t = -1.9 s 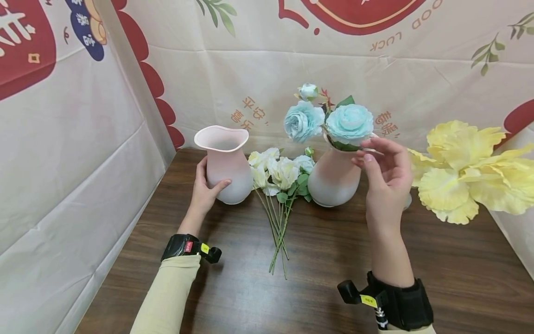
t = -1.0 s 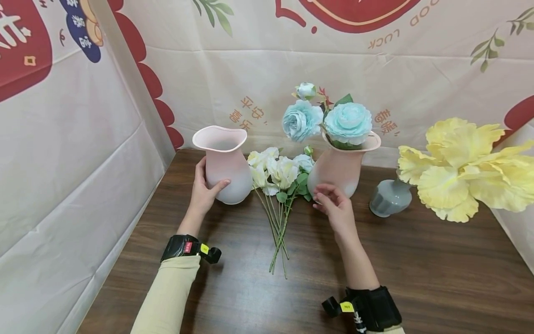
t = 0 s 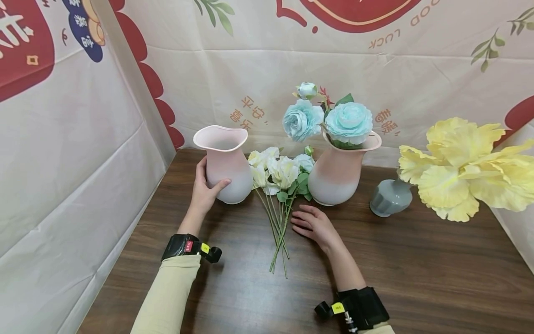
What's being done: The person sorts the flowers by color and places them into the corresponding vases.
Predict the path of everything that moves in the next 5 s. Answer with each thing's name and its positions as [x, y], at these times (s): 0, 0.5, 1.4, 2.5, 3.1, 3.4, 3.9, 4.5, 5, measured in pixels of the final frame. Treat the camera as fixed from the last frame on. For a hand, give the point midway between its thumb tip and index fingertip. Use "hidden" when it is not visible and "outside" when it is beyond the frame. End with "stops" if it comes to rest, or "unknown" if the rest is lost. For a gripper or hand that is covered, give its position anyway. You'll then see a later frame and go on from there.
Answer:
blue rose stem with leaves: [297, 184] [297, 184] [297, 183] [296, 172] [291, 164] [287, 160] [277, 156] [276, 152] [281, 149]
right hand: [308, 208] [302, 211] [297, 215] [296, 213] [294, 212] [293, 213] [288, 217] stops

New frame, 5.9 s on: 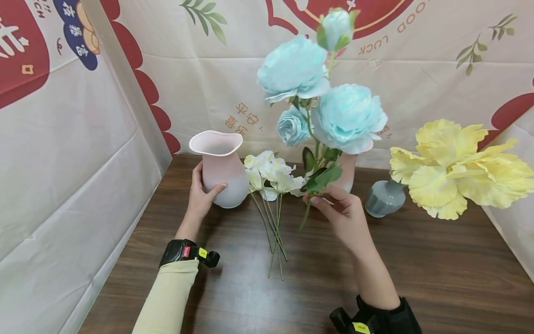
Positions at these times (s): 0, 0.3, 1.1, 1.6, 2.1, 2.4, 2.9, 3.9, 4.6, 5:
blue rose stem with leaves: [325, 113] [354, 94] [412, 67] [437, 57] [455, 51] [460, 46] [441, 42] [451, 33] [355, 99] [355, 99]
right hand: [319, 197] [331, 184] [361, 153] [372, 137] [382, 124] [380, 120] [375, 113] [394, 95] [401, 113] [391, 119]

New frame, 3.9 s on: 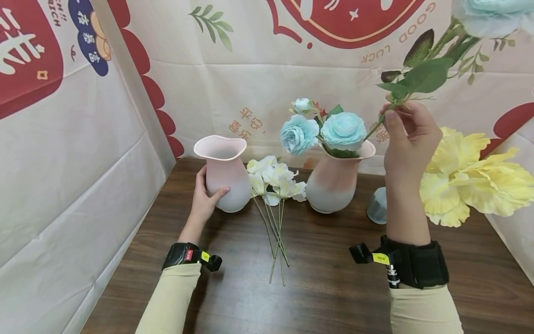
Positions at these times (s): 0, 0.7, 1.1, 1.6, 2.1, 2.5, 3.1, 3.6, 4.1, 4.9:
blue rose stem with leaves: [451, 45] [357, 106] stops
right hand: [395, 103] [403, 120] [393, 126] [381, 140] [378, 161] [379, 178] [414, 191] [407, 192] stops

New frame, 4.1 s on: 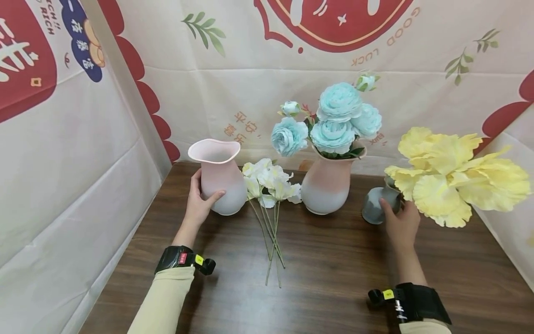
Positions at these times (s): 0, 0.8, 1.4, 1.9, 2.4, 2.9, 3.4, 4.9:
white flower with thin stem: [252, 186] [252, 186] [252, 186] [252, 186] [252, 186] [252, 186] [253, 185] [255, 166]
left hand: [223, 179] [218, 181] [250, 201] [263, 211] [270, 216] [268, 216] [275, 216] [268, 207]

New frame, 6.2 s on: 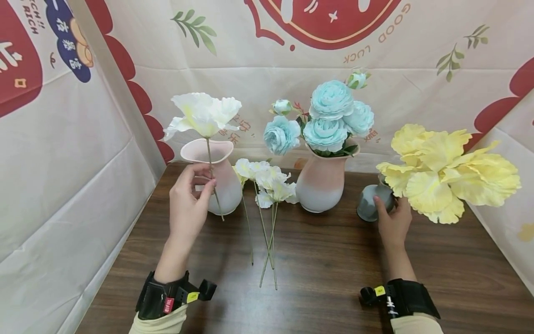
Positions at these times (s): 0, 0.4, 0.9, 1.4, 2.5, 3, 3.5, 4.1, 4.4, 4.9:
white flower with thin stem: [205, 121] [194, 104] [177, 78] [162, 54] [170, 56] [175, 61] [215, 145] stops
left hand: [222, 175] [213, 161] [204, 140] [195, 121] [197, 117] [199, 120] [198, 134] [198, 138] [203, 141] [222, 159]

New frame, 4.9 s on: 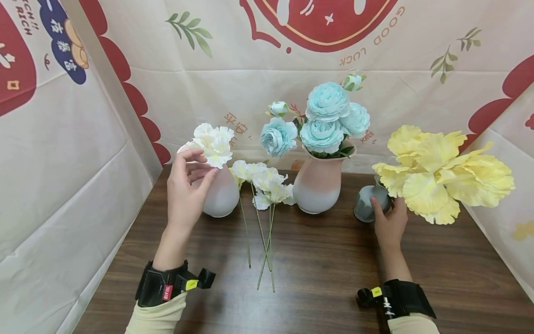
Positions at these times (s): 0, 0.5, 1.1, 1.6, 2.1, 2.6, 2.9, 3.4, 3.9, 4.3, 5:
left hand: [218, 161] [232, 177] [253, 200] [259, 206] [262, 208] stops

